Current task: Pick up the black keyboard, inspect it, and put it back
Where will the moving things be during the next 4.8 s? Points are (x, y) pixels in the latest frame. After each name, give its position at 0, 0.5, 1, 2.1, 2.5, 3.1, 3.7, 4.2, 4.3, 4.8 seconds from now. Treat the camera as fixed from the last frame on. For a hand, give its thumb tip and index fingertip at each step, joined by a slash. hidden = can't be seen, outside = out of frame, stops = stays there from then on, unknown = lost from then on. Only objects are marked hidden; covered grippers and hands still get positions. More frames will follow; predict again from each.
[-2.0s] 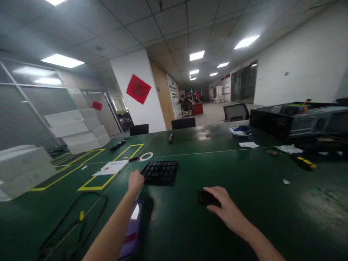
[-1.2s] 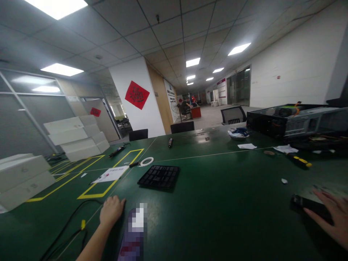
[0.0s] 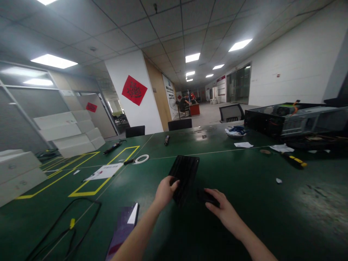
black keyboard-like grid tray: (183, 178) (210, 207) (210, 208) (211, 208) (211, 209) (211, 208) (211, 208) (211, 207) (211, 207) (193, 185)
black stapler: (208, 197) hidden hidden hidden hidden hidden hidden hidden hidden (210, 208)
left hand: (178, 181)/(176, 182) (201, 209)/(198, 198) (184, 194)/(183, 194) (194, 205)/(195, 207) (195, 204)/(196, 206) (195, 202)/(194, 209) (194, 203)/(196, 205) (187, 197)/(191, 196) (192, 199)/(193, 198) (184, 188)/(180, 183)
right hand: (208, 203)/(205, 190) (212, 201)/(208, 201) (210, 199)/(204, 200) (211, 200)/(208, 201) (211, 201)/(208, 201) (212, 196)/(210, 201) (210, 200)/(208, 203) (209, 202)/(206, 202) (208, 204)/(206, 203) (206, 212)/(202, 198)

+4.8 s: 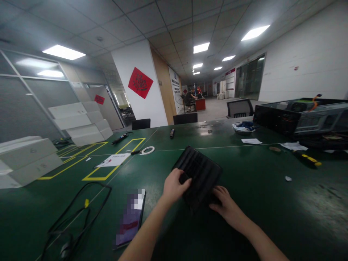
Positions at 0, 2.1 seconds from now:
black keyboard-like grid tray: (197, 176) (151, 167)
black stapler: (214, 199) (235, 182)
left hand: (189, 179)/(184, 174) (152, 165)/(147, 168)
right hand: (210, 202)/(206, 189) (235, 184)/(233, 175)

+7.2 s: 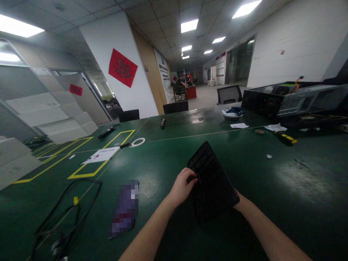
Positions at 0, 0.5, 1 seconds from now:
black keyboard-like grid tray: (212, 183) (212, 182) (201, 168)
left hand: (195, 180)/(197, 178) (195, 179)/(196, 174) (190, 170)/(185, 165)

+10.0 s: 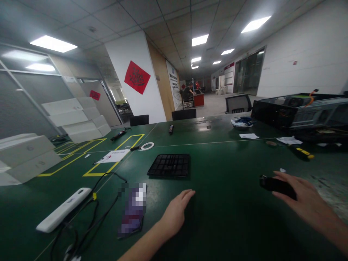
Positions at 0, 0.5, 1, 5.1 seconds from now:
black keyboard-like grid tray: (170, 165) (170, 165) (170, 165) (234, 206)
left hand: (179, 207)/(195, 191) (180, 199)/(186, 187) (190, 198)/(190, 199) (211, 198)/(213, 197)

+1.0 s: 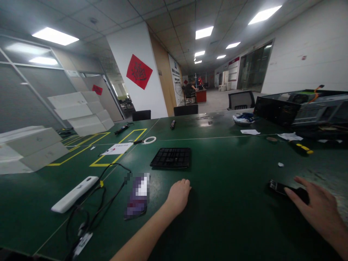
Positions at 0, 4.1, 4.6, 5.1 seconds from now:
black keyboard-like grid tray: (172, 158) (231, 193) stops
left hand: (190, 187)/(191, 188) (210, 187)/(212, 186) (209, 185)/(208, 181) (212, 190)/(208, 180)
right hand: (289, 189)/(294, 181) (230, 185)/(225, 186) unknown

